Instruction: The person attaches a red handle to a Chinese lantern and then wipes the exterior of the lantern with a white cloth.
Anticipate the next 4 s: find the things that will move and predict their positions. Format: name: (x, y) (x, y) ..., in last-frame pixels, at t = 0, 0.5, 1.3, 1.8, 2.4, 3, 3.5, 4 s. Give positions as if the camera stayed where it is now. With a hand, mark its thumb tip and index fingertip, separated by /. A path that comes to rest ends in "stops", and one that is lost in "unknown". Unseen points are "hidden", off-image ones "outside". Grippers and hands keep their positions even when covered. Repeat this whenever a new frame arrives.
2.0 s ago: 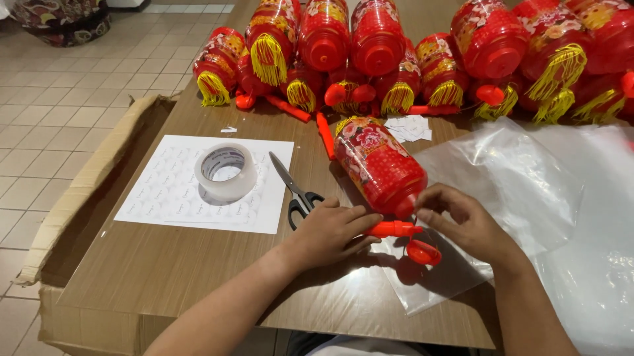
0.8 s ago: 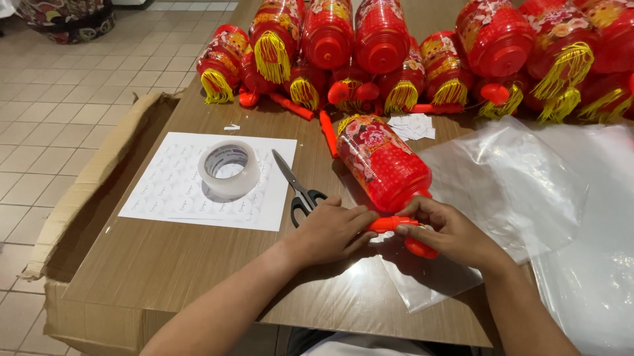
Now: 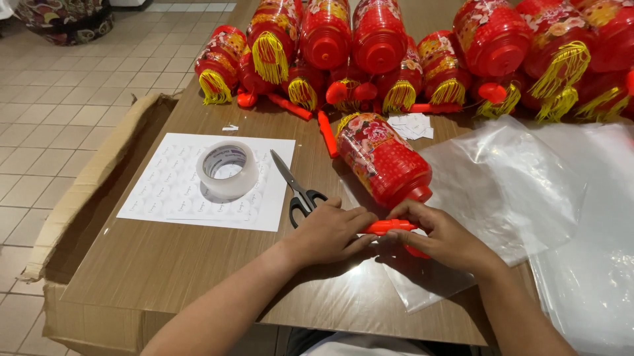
red heart-shaped plastic piece on cord: (417, 251) (418, 244) (419, 231) stops
left hand: (376, 237)/(376, 222) (372, 229)/(377, 236) (376, 231)/(384, 221) stops

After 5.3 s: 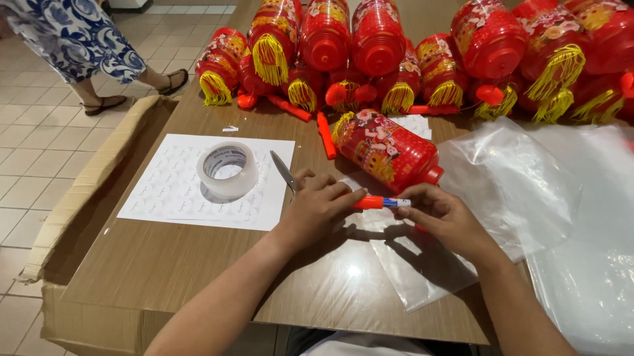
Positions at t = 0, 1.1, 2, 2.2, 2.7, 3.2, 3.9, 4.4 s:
red tubular lantern handle: (365, 202) (359, 197) (361, 199) (351, 183) (355, 191) (357, 192) (364, 200) (362, 200)
blue and silver AA battery: (396, 203) (451, 186) stops
blue and silver AA battery: hidden hidden (391, 208) (460, 181) (461, 195) stops
left hand: (357, 221)/(363, 193) (361, 210)/(362, 187) (346, 219)/(365, 192) (342, 191)/(351, 170) (357, 204)/(357, 178) (358, 204)/(358, 182) (354, 211)/(361, 191) (349, 210)/(357, 192)
right hand: (401, 215)/(396, 199) (444, 194)/(461, 166) (398, 215)/(391, 206) (452, 188)/(453, 177) (455, 202)/(456, 199) (467, 184)/(494, 189) (381, 216)/(387, 198) (387, 212)/(384, 194)

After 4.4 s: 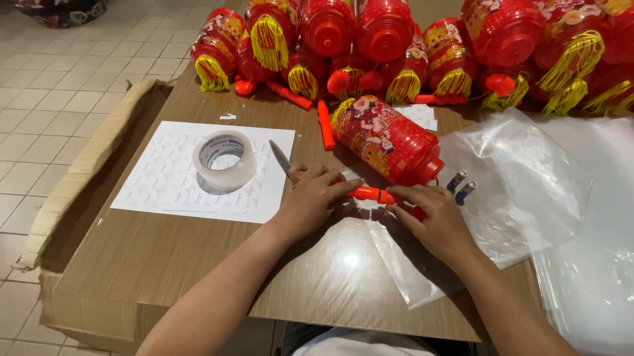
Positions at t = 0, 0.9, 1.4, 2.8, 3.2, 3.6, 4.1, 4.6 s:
red tubular lantern handle: (365, 193) (369, 199) (370, 208) (369, 213) (373, 214) (377, 213) stops
red heart-shaped plastic piece on cord: (419, 212) (419, 212) (419, 212) hidden (425, 217) (425, 217) stops
left hand: (351, 203)/(360, 185) (357, 212)/(367, 190) (361, 212)/(368, 199) (365, 222)/(371, 204) (368, 224)/(372, 206) (371, 224)/(380, 207) (371, 220)/(369, 203) (366, 219)/(373, 204)
right hand: (390, 207)/(388, 188) (392, 212)/(389, 195) (391, 220)/(387, 203) (395, 217)/(385, 216) (393, 231)/(391, 204) (398, 214)/(388, 215) (396, 223)/(389, 212) (397, 233)/(394, 201)

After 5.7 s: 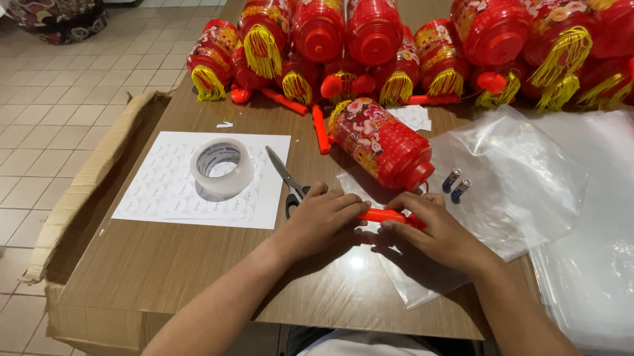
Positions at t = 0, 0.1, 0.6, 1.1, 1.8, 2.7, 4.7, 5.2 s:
red floral lantern with yellow tassel: (380, 143) (380, 143) (380, 143) (380, 143) (380, 143) (377, 147) (411, 200) (411, 200)
red tubular lantern handle: (374, 216) (374, 217) (378, 225) (378, 227) (380, 224) (375, 228) stops
red heart-shaped plastic piece on cord: (416, 222) (419, 230) (436, 278) stops
blue and silver AA battery: (451, 179) (451, 179) (451, 179) (454, 112) (442, 111) stops
blue and silver AA battery: (460, 190) (460, 190) (460, 190) (462, 123) (450, 120) stops
left hand: (366, 228)/(367, 209) (367, 229)/(367, 211) (368, 233)/(366, 223) (371, 235)/(369, 223) (373, 234)/(361, 229) (359, 235)/(365, 219) (348, 206)/(356, 196) (351, 207)/(359, 196)
right hand: (388, 227)/(387, 215) (390, 226)/(384, 219) (450, 181)/(463, 155) (456, 119)/(454, 107) (439, 116)/(447, 91) (387, 171)/(409, 132) unknown

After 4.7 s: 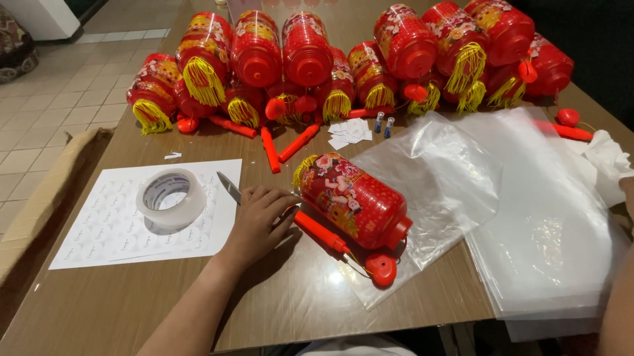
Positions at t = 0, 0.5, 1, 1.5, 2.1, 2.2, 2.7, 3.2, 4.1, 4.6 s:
red floral lantern with yellow tassel: (353, 201) (353, 201) (353, 201) (353, 201) (339, 187) (359, 206) (331, 195) (342, 208) stops
white wiping cloth: (604, 163) (604, 155) (518, 123) (356, 190) (379, 176) (353, 157) (363, 175) (341, 172) (356, 174) (351, 176)
left hand: (295, 213)/(301, 202) (297, 212)/(303, 202) (281, 211)/(284, 205) (308, 221)/(311, 204) (397, 224)/(403, 188) (370, 197)/(371, 171) (380, 213)/(388, 187) (363, 212)/(366, 181) (378, 207)/(382, 186) (372, 215)/(376, 188)

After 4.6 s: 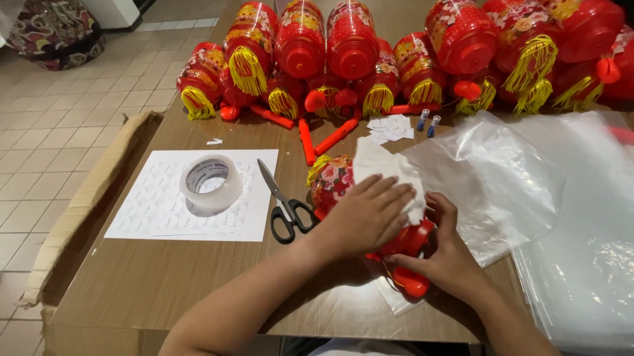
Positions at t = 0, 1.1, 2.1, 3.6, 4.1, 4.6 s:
red floral lantern with yellow tassel: (372, 206) (378, 214) (376, 212) (378, 218) (373, 208) (385, 222)
white wiping cloth: (389, 177) (345, 159) (399, 185) (348, 151) (401, 191) (355, 164)
left hand: (409, 221)/(416, 192) (360, 174)/(363, 159) (409, 233)/(425, 203) (367, 180)/(371, 164) (410, 243)/(427, 217) (371, 186)/(377, 166)
right hand: (391, 262)/(428, 197) (392, 256)/(431, 197) (391, 275)/(431, 205) (391, 270)/(422, 210) (390, 270)/(427, 206) (390, 272)/(430, 200)

